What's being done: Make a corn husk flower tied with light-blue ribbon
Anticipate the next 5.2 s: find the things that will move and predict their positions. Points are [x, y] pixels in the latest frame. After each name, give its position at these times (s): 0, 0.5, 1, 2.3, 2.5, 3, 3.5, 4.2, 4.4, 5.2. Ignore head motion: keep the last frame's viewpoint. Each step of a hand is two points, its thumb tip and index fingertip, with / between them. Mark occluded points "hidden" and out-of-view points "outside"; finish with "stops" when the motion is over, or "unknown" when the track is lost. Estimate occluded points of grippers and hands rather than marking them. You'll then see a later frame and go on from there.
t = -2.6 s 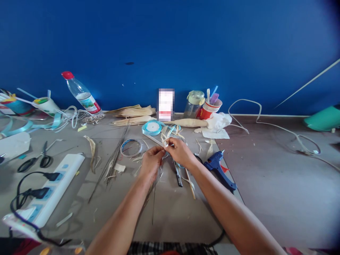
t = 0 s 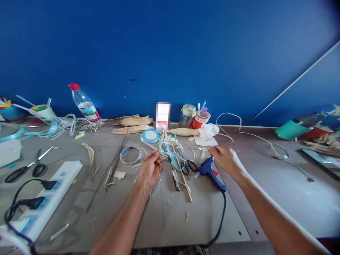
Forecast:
blue hot glue gun: [210, 172] [209, 170] [238, 158] [180, 165] stops
right hand: [208, 149]/[210, 157] [210, 178]/[210, 168] [232, 166]/[229, 161] [175, 169]/[178, 169] stops

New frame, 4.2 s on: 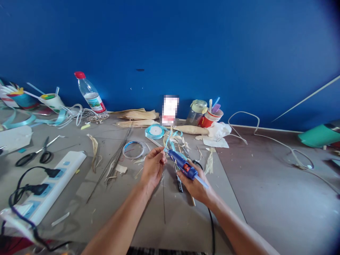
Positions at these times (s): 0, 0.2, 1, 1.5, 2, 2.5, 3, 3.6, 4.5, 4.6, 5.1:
blue hot glue gun: [184, 165] [185, 164] [186, 165] [192, 165] [206, 174] [202, 179] stops
small corn husk blossom: [184, 145] [184, 145] [184, 145] [184, 145] [184, 145] [184, 145] [178, 134] [233, 105] [163, 139] stops
right hand: [179, 171]/[181, 170] [179, 171]/[181, 170] [179, 170]/[182, 171] [188, 176]/[188, 165] [211, 184]/[210, 177] [195, 141]/[189, 138] [186, 135]/[187, 138] [242, 105]/[220, 107] [163, 141]/[169, 146] [163, 142]/[168, 146] [160, 142]/[165, 147]

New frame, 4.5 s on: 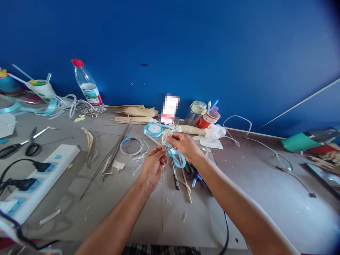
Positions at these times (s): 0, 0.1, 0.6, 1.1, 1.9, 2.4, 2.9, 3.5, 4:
corn husk stem with light-blue ribbon: [167, 148] [167, 148] [166, 149] [164, 148] [161, 145] stops
small corn husk blossom: [166, 136] [166, 136] [165, 135] [164, 135] [156, 140] [155, 141] [154, 144] [152, 144] [151, 143]
left hand: [169, 151]/[166, 148] [169, 150]/[165, 149] [169, 148]/[165, 150] [166, 148]/[162, 151] [163, 145]/[160, 148] [165, 146]/[163, 149] [168, 148]/[166, 149] [165, 147]/[162, 150] [163, 146]/[157, 149]
right hand: [165, 139]/[171, 143] [165, 139]/[169, 144] [162, 139]/[167, 144] [161, 139]/[167, 145] [161, 144]/[160, 144] [160, 143]/[165, 145] [161, 145]/[163, 144] [159, 142]/[164, 144] [167, 148]/[163, 143]

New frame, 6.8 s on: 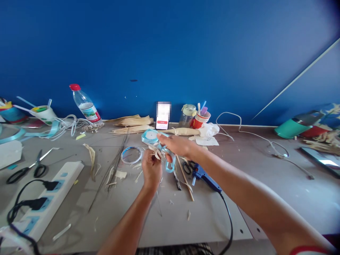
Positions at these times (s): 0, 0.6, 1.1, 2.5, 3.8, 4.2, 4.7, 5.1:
small corn husk blossom: [155, 151] [147, 148] [145, 148] [147, 147] [154, 147] [153, 150] [153, 153] [158, 149]
left hand: [160, 154]/[159, 159] [154, 151]/[152, 154] [151, 150]/[148, 156] [159, 149]/[153, 152] [166, 152]/[162, 151] [162, 153]/[161, 152] [161, 152]/[159, 154] [165, 152]/[162, 148]
right hand: [155, 135]/[162, 154] [166, 159]/[162, 145] unknown

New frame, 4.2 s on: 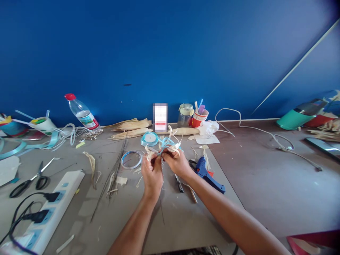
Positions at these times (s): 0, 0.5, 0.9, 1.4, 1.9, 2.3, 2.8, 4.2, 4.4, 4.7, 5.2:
small corn husk blossom: [150, 154] [150, 158] [155, 153] [153, 157] [151, 157] [151, 156] [157, 158] [151, 156] [154, 157] [155, 158] [157, 153]
left hand: [160, 156]/[159, 156] [159, 156]/[157, 158] [163, 156]/[159, 152] [158, 155]/[159, 153] [156, 155]/[157, 153] [154, 155]/[155, 152] [158, 158]/[161, 157] [156, 155]/[157, 152] [158, 156]/[158, 152] [159, 156]/[159, 153] [164, 155]/[165, 152]
right hand: [163, 155]/[160, 156] [160, 154]/[162, 160] [162, 152]/[167, 159] [159, 155]/[165, 161] [159, 159]/[164, 165] [160, 167]/[163, 169] [164, 157]/[167, 161] [171, 165]/[167, 158] [168, 157]/[164, 151] [162, 152]/[162, 155] [165, 153]/[167, 158]

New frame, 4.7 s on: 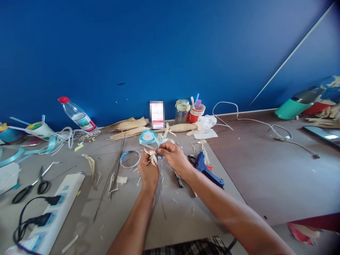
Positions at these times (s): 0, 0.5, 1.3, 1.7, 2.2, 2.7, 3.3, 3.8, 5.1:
corn husk stem with light-blue ribbon: [158, 150] [161, 151] [164, 150] [165, 149] [163, 149] [161, 150] [156, 151] [153, 153] [143, 151]
small corn husk blossom: [152, 156] [154, 151] [158, 155] [161, 159] [163, 159] [167, 154] [165, 152] [143, 142] [127, 144]
left hand: [156, 154]/[156, 150] [161, 153]/[162, 150] [163, 153]/[161, 155] [166, 156]/[162, 155] [166, 156]/[163, 153] [164, 154]/[161, 155] [159, 151]/[157, 155] [154, 152]/[152, 153] [141, 151]/[139, 153]
right hand: [158, 150]/[158, 152] [162, 151]/[164, 155] [167, 154]/[169, 157] [167, 155]/[168, 158] [165, 154]/[168, 158] [165, 157]/[166, 159] [162, 155]/[164, 160] [160, 159]/[161, 163] [173, 155]/[163, 151]

